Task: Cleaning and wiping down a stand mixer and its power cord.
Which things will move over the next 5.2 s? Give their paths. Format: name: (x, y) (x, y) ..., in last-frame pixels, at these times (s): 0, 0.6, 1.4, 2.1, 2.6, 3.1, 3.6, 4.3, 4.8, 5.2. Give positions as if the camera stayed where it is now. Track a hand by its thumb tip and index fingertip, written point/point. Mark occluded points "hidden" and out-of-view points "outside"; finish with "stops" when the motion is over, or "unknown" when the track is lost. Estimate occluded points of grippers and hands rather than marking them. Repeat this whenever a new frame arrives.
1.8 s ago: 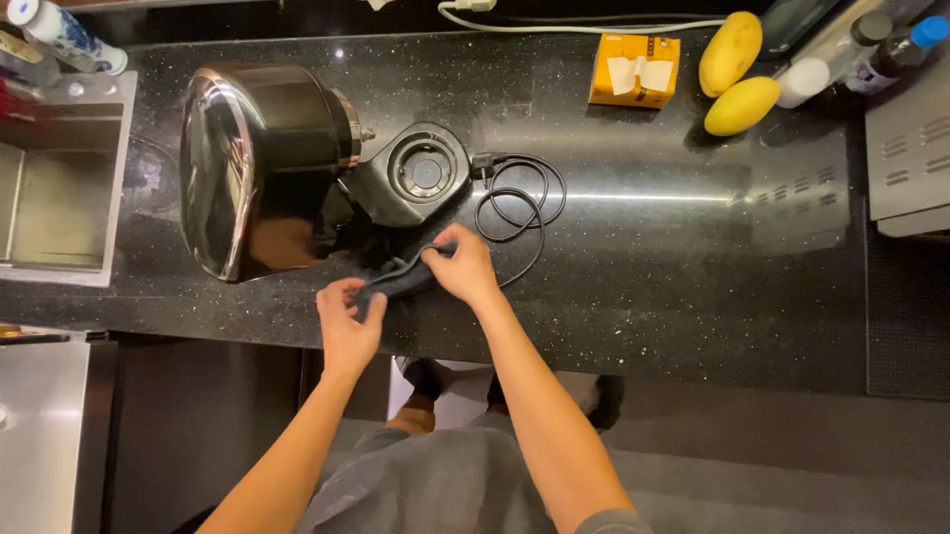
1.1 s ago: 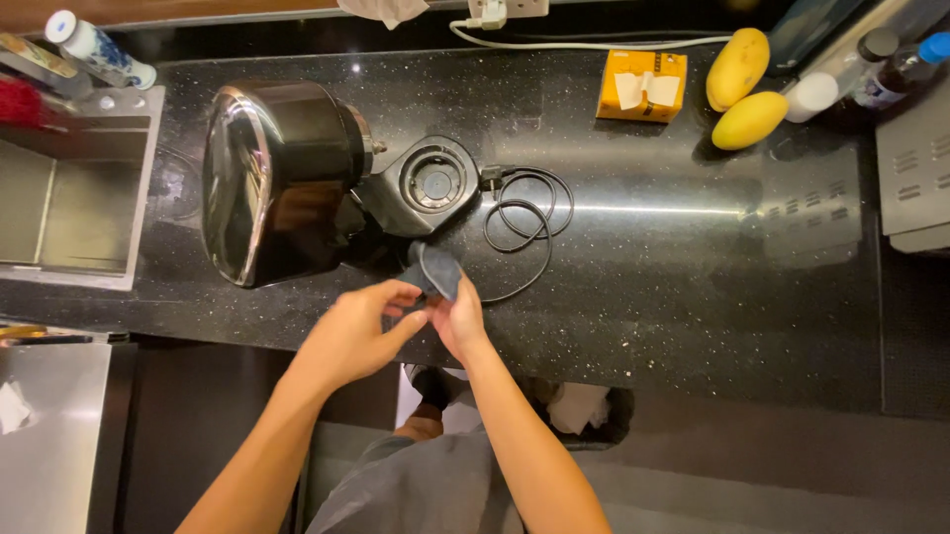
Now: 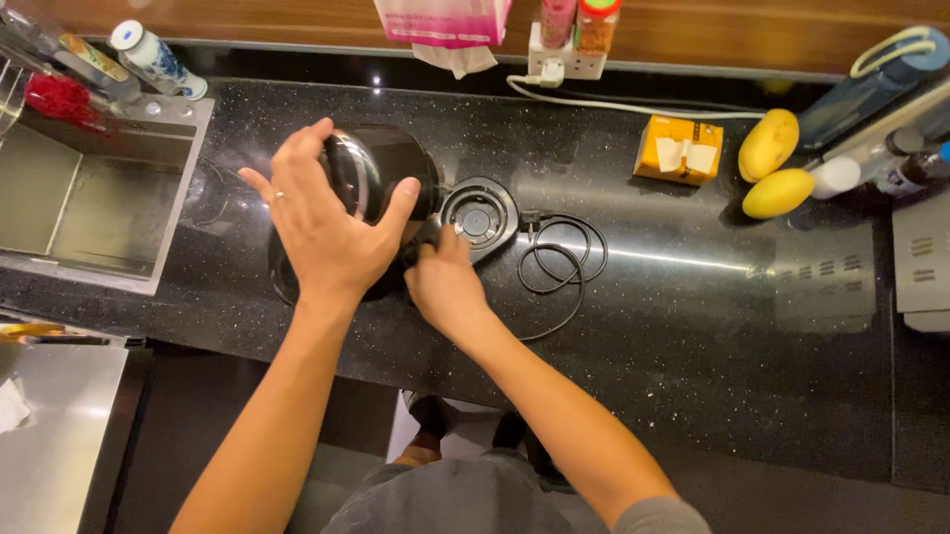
dark grey cleaning cloth: (422, 240) hidden hidden (451, 238) (421, 254) (420, 256) hidden hidden hidden hidden
black stand mixer: (374, 208) (375, 213) (372, 211) (368, 210) (370, 208) (369, 208) (360, 212) stops
left hand: (410, 181)/(324, 121) (400, 183)/(311, 125) (399, 179)/(302, 120) (397, 177)/(305, 121) (396, 178)/(303, 122) (398, 177)/(302, 120) (387, 180)/(292, 122) stops
right hand: (415, 273)/(426, 253) (407, 257)/(412, 231) (408, 244)/(400, 223) (430, 237)/(438, 217) (414, 247)/(401, 209) (413, 256)/(399, 212) (380, 195)/(382, 176) (372, 217)/(387, 192) (402, 246)/(409, 232) (372, 216)/(389, 203)

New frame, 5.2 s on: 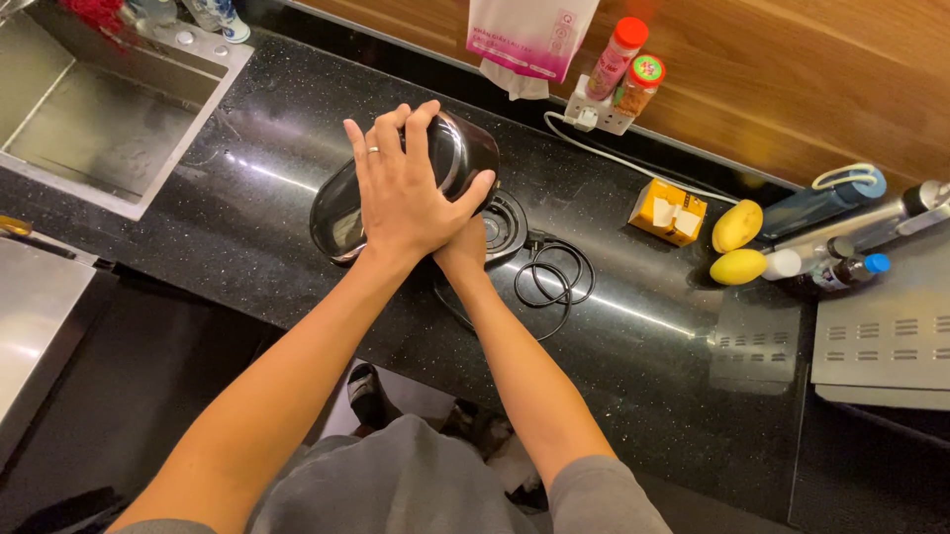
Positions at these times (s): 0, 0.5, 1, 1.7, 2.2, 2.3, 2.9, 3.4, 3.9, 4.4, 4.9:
dark grey cleaning cloth: hidden hidden (501, 303) (439, 236) (437, 274) (428, 298) (457, 284) (442, 283) (469, 285) (465, 307) (461, 284)
black stand mixer: (416, 193) (428, 195) (426, 195) (449, 202) (469, 206) (474, 211) (473, 230) (483, 227) (493, 231) (492, 230) (483, 227)
left hand: (488, 177)/(430, 103) (487, 174)/(435, 104) (482, 171)/(432, 101) (497, 189)/(452, 113) (488, 198)/(464, 121) (492, 208)/(471, 128) (491, 220)/(467, 143) (496, 220)/(472, 149) (504, 227)/(485, 149) stops
right hand: (429, 201)/(440, 194) (441, 241)/(441, 230) (516, 280)/(497, 287) (444, 229)/(430, 228) (447, 267)/(449, 232) (434, 242)/(426, 227) (462, 263)/(458, 241) (448, 250)/(441, 229) (476, 292)/(464, 273) (454, 231)/(438, 224) (446, 251)/(439, 243)

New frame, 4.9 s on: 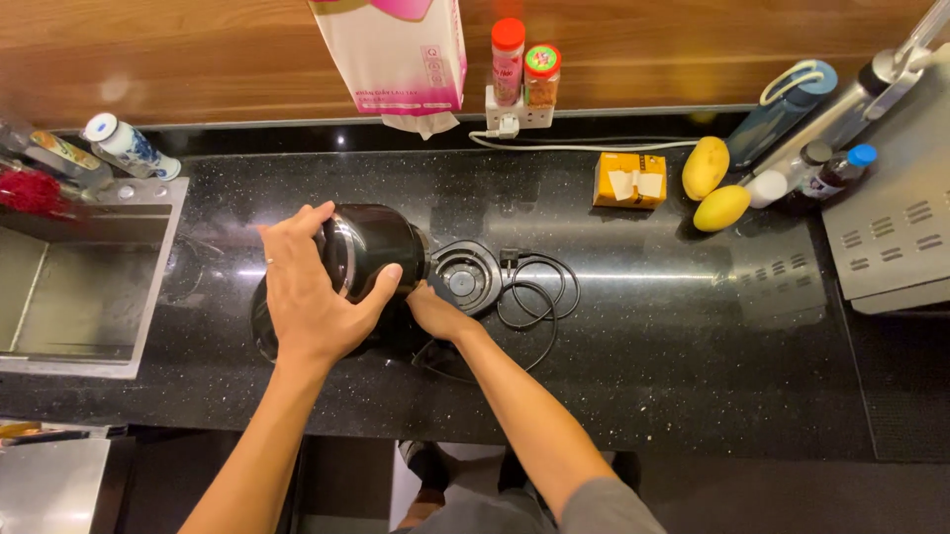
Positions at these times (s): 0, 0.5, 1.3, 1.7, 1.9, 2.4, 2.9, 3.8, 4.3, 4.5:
dark grey cleaning cloth: (433, 314) (447, 314) (455, 309) (492, 284) (482, 298) (445, 331) (458, 314) (457, 325) (485, 302) (470, 337)
black stand mixer: (370, 276) (365, 271) (349, 270) (333, 270) (328, 269) (329, 270) (325, 269) (321, 266) (316, 271) (313, 271)
left hand: (394, 267)/(328, 206) (395, 266)/(327, 203) (385, 261)/(313, 199) (384, 259)/(311, 199) (383, 259)/(305, 198) (381, 260)/(307, 202) (381, 261)/(304, 200) (378, 256)/(300, 198) (377, 256)/(297, 197) (374, 255)/(292, 197)
right hand: (403, 291)/(399, 284) (438, 315)/(437, 297) (443, 339)/(452, 297) (488, 305)/(509, 264) (478, 321)/(492, 289) (431, 301)/(408, 268) (450, 277)/(468, 233) (442, 272)/(434, 248) (492, 323)/(504, 289) (476, 341)/(484, 334)

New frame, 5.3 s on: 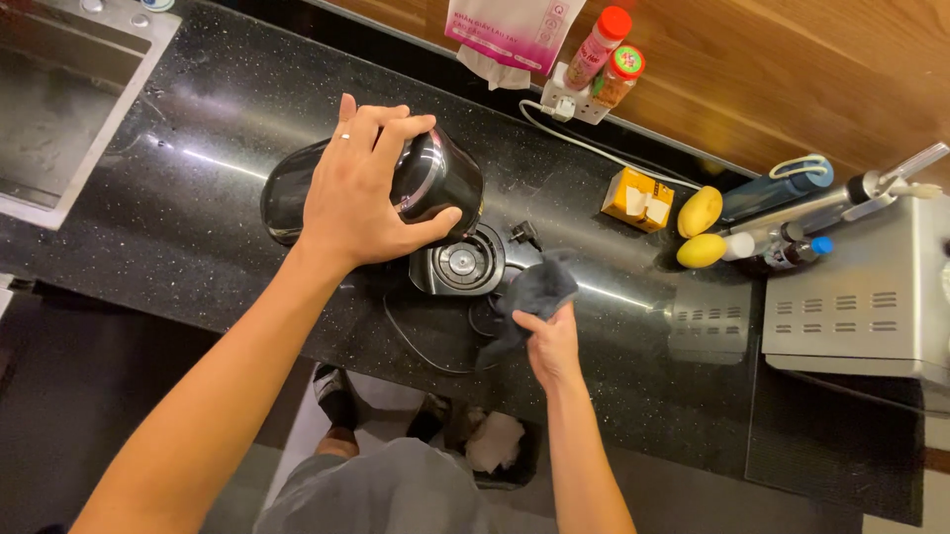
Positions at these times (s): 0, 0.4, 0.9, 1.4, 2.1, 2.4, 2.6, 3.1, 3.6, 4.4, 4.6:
dark grey cleaning cloth: (531, 300) (539, 298) (509, 280) (486, 268) (479, 265) (513, 231) (518, 249) hidden hidden (507, 245) (512, 242)
black stand mixer: (392, 200) (383, 200) (381, 203) (367, 188) (366, 191) (370, 192) (367, 191) (368, 201) (369, 198) (360, 194) (357, 191)
left hand: (456, 209)/(429, 120) (448, 204)/(416, 117) (449, 206)/(417, 117) (450, 203)/(414, 112) (449, 208)/(416, 115) (452, 206)/(413, 112) (451, 204)/(412, 111) (449, 213)/(410, 122) (451, 211)/(413, 119) (446, 209)/(408, 114) (443, 203)/(400, 110)
right hand: (520, 313)/(539, 278) (560, 300)/(547, 271) (459, 293)/(465, 277) (442, 291)/(442, 265) (454, 282)/(453, 260) (504, 266)/(495, 256) (494, 283)/(487, 273) (420, 224)/(445, 221) (434, 235)/(442, 231) (475, 240)/(462, 230) (489, 258)/(488, 254)

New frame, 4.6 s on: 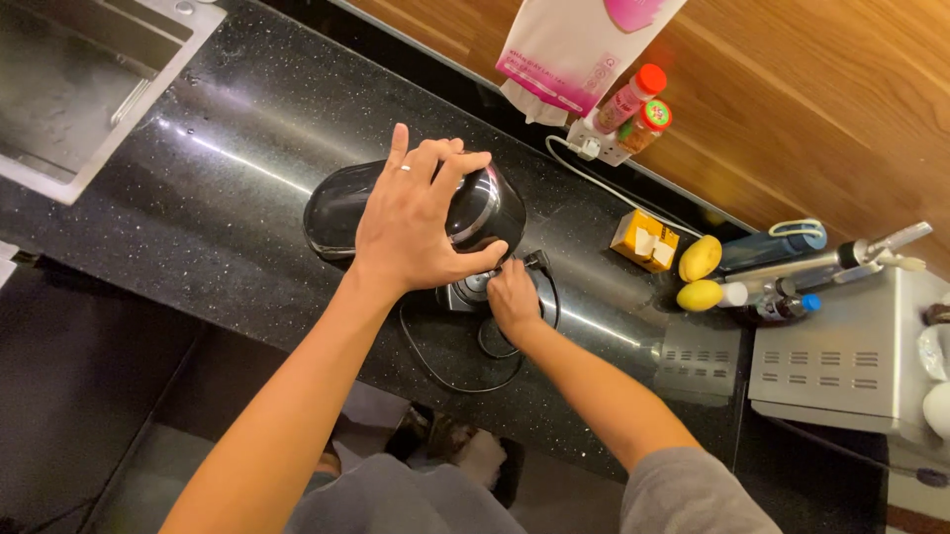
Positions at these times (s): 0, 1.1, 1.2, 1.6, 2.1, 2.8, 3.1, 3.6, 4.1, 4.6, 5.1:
dark grey cleaning cloth: (520, 274) (522, 287) (522, 289) (523, 298) (469, 326) (492, 316) hidden hidden hidden (487, 289) (485, 314)
black stand mixer: (425, 223) (439, 227) (439, 227) (436, 228) (430, 228) (420, 218) (423, 223) (426, 226) (441, 236) (462, 236) (476, 231)
left hand: (502, 244)/(482, 156) (515, 254)/(500, 165) (514, 255)/(498, 167) (510, 250)/(494, 162) (509, 250)/(493, 162) (509, 249)/(489, 155) (509, 250)/(487, 158) (510, 252)/(491, 163) (509, 259)/(496, 173) (516, 262)/(507, 175) (498, 257)/(519, 146)
right hand: (496, 287)/(495, 283) (475, 275)/(467, 255) (475, 278)/(459, 255) (491, 280)/(490, 269) (466, 303)/(475, 295) (505, 317)/(492, 304) (533, 287)/(525, 270) (503, 299)/(503, 276) (445, 257)/(460, 257) (486, 315)/(490, 304) (460, 334)/(470, 316)

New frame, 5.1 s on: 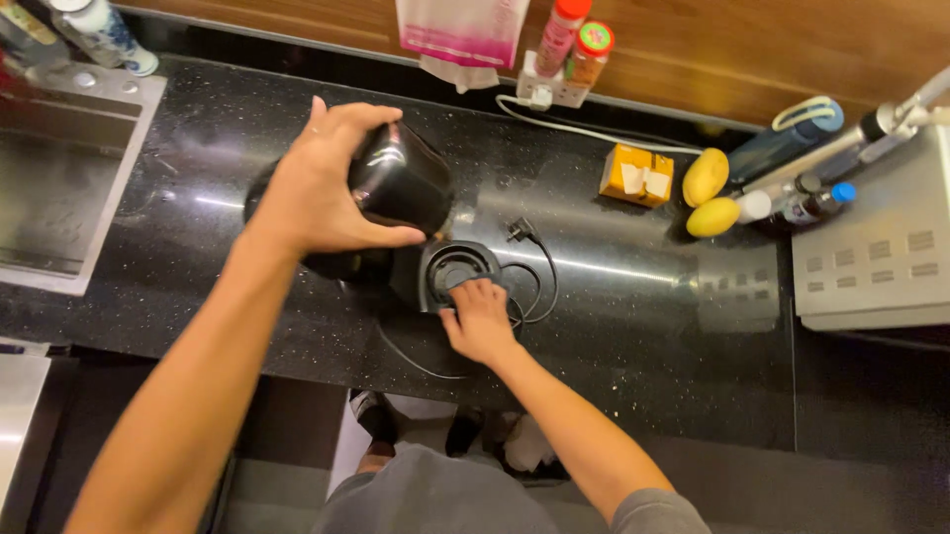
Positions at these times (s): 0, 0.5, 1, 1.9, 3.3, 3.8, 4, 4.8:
dark grey cleaning cloth: (466, 288) (442, 306) (433, 298) (441, 299) (434, 310) (435, 320) (438, 322) (424, 331)
black stand mixer: (377, 208) (385, 234) (363, 233) (328, 223) (323, 229) (326, 230) (329, 228) (339, 227)
left hand: (414, 227)/(387, 108) (353, 279)/(370, 156) (351, 277)/(361, 163) (373, 270)/(287, 182) (376, 273)/(281, 188) (376, 275)/(281, 190) (377, 274)/(282, 189) (382, 274)/(289, 189)
right hand: (445, 314)/(452, 294) (406, 331)/(420, 311) (425, 293)/(434, 294) (431, 286)/(428, 275) (436, 311)/(430, 301) (426, 306)/(428, 313) (427, 303)/(422, 309) (419, 303)/(416, 314)

